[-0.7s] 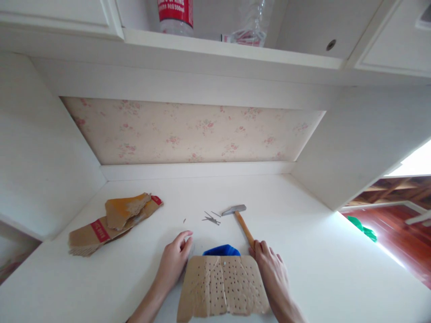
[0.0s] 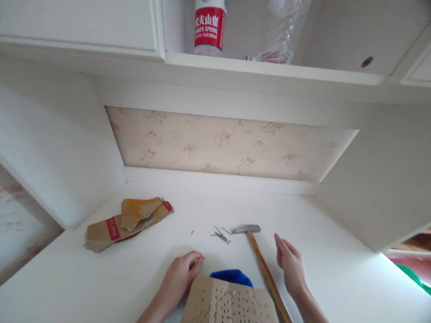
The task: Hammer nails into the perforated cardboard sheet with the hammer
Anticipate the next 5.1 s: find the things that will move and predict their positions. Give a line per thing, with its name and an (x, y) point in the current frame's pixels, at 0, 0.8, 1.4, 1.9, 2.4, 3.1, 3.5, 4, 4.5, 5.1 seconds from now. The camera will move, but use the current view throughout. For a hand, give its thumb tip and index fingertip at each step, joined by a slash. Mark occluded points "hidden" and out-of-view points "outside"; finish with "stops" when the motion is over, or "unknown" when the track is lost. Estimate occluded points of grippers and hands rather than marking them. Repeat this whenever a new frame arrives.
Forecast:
perforated cardboard sheet: (229, 306) (229, 306) (229, 306) (229, 306) (226, 296) (236, 294) (229, 298) (230, 302) (244, 304) (244, 304)
left hand: (203, 257)/(206, 265) (204, 257)/(203, 271) (204, 257)/(199, 274) (205, 251)/(194, 271) (203, 248)/(197, 268) (188, 247)/(195, 272) (203, 272)/(190, 281) (205, 260)/(197, 278) (192, 232)/(183, 243) (230, 244)/(224, 235)
right hand: (277, 234)/(280, 253) (263, 239)/(271, 259) (263, 239)/(271, 258) (262, 254)/(270, 277) (257, 287)/(252, 278) (260, 265)/(256, 262) (250, 265)/(246, 263) (253, 259)/(250, 269) (264, 244)/(270, 265) (258, 243)/(260, 260)

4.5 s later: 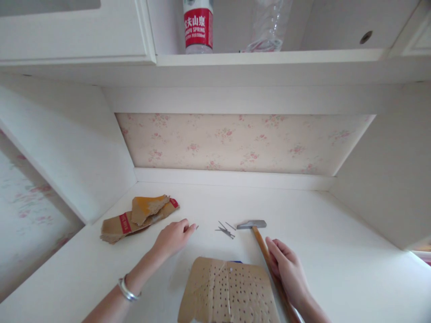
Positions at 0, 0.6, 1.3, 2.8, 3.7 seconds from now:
left hand: (196, 226)/(187, 237) (233, 239)/(228, 231) (236, 232)/(232, 231) (235, 255)/(233, 258) (237, 265)/(240, 271)
right hand: (267, 238)/(273, 259) (261, 237)/(264, 255) (261, 237)/(264, 255) (260, 240)/(264, 257) (259, 256)/(263, 250)

